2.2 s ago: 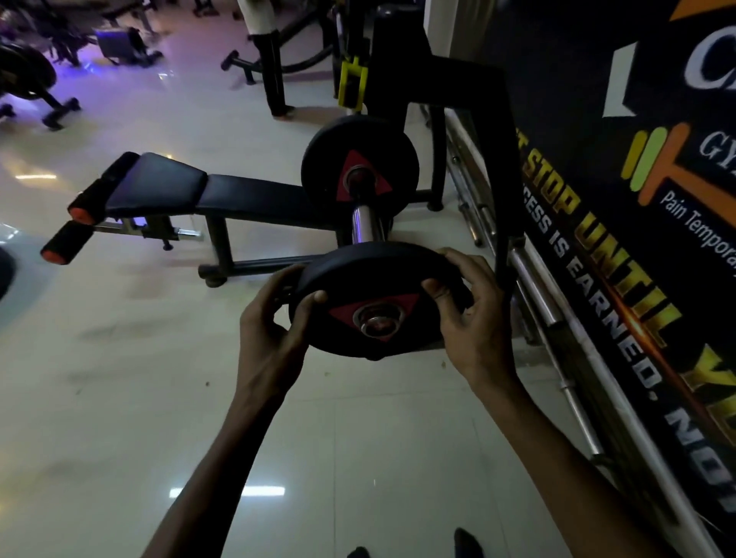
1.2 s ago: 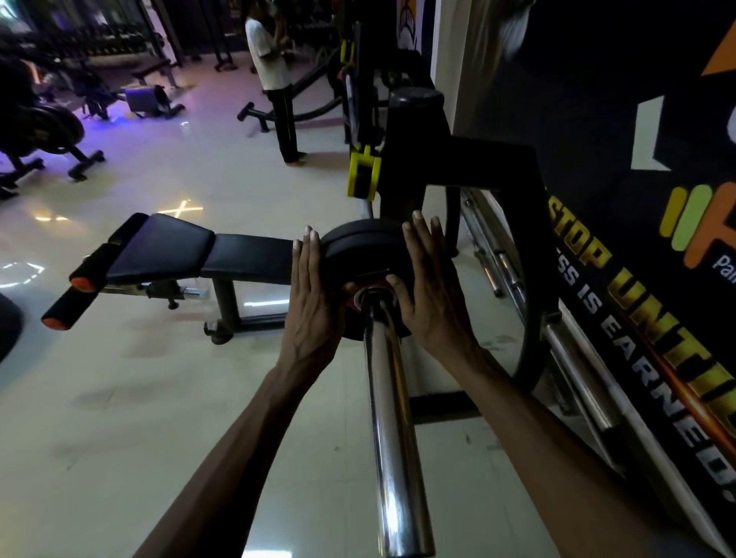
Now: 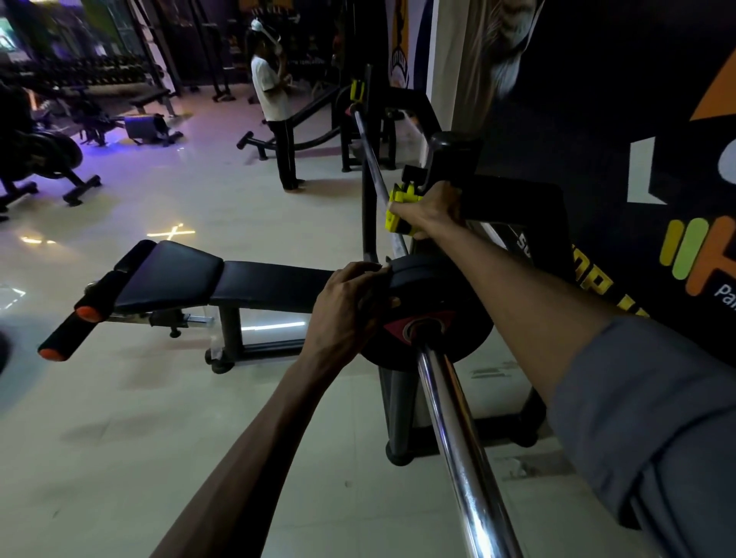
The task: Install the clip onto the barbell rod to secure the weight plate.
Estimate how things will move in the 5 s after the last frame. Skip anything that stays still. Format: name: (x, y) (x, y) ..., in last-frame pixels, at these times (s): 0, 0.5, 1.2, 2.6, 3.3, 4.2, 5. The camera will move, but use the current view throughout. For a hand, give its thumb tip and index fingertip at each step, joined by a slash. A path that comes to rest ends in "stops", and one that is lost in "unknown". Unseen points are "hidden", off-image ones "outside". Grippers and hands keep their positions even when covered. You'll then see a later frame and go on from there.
yellow barbell clip: (401, 209) (376, 220) outside (451, 418) (427, 338) stops
left hand: (395, 299)/(386, 266) (368, 308)/(351, 278) outside/(467, 541) (438, 446)/(426, 413) (417, 356)/(404, 334) (414, 356)/(413, 325) (413, 402)/(388, 367)
right hand: (385, 206)/(414, 209) (396, 228)/(404, 230) outside/(545, 552) (493, 437)/(490, 419) (460, 353)/(460, 340) (450, 341)/(451, 316) (479, 384)/(477, 361)

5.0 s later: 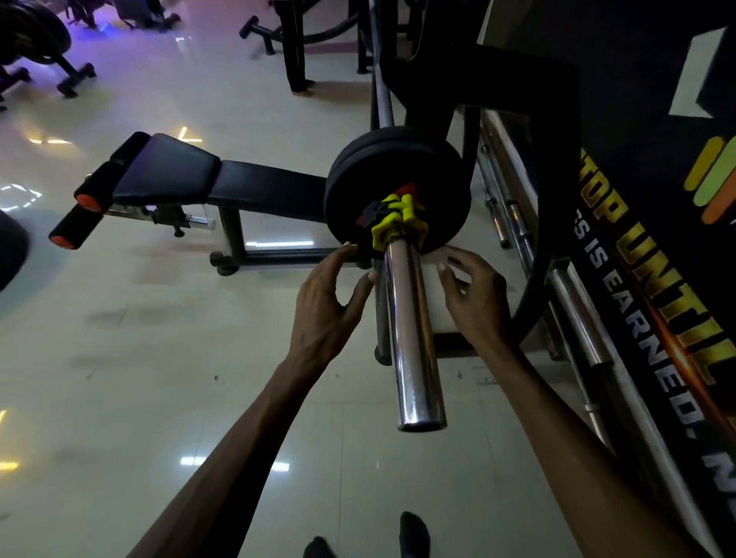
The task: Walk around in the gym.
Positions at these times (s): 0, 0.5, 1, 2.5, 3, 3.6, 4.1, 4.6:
left hand: (373, 276)/(354, 245) (240, 360)/(225, 333) (61, 317)/(37, 305) outside outside (0, 16)/(6, 11) outside outside
right hand: (442, 268)/(446, 248) (316, 366)/(330, 341) (132, 307)/(149, 282) outside outside (27, 32)/(43, 27) outside outside

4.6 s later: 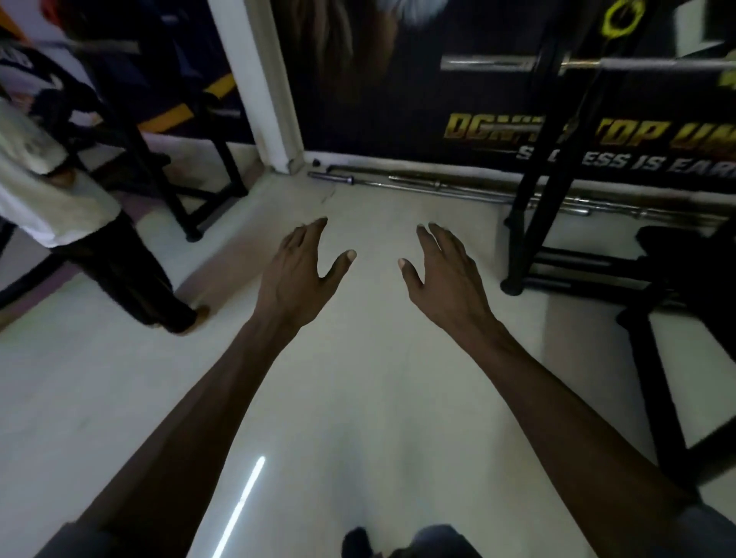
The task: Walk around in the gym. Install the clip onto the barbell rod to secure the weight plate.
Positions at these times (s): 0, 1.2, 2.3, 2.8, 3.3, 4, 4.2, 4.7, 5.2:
yellow barbell clip: (622, 17) (622, 17) (622, 17) (619, 20) outside (504, 11) (466, 33) (442, 66) (477, 64)
left hand: (351, 249)/(320, 220) (437, 19)/outside (544, 8)/outside (551, 20)/(570, 11) (551, 16)/(567, 9) outside/(506, 1) (460, 17)/(472, 17) (438, 58)/(452, 53) (468, 63)/(480, 54)
right hand: (406, 261)/(423, 230) (460, 43)/(480, 29) outside/(589, 2) (599, 17)/(612, 20) outside (484, 11)/(493, 1) (457, 19)/(472, 10) (431, 56)/(446, 47) (466, 50)/(477, 48)

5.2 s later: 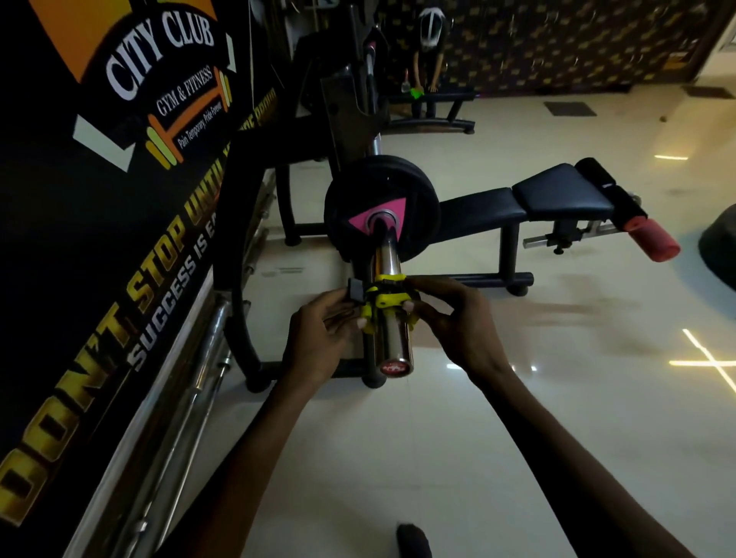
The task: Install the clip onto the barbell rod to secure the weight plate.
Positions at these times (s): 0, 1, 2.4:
yellow barbell clip: (389, 299) (379, 227) (380, 226)
left hand: (360, 322)/(357, 291) (358, 234)/(364, 205) (364, 226)/(363, 216)
right hand: (409, 303)/(409, 280) (392, 217)/(389, 196) (390, 224)/(383, 210)

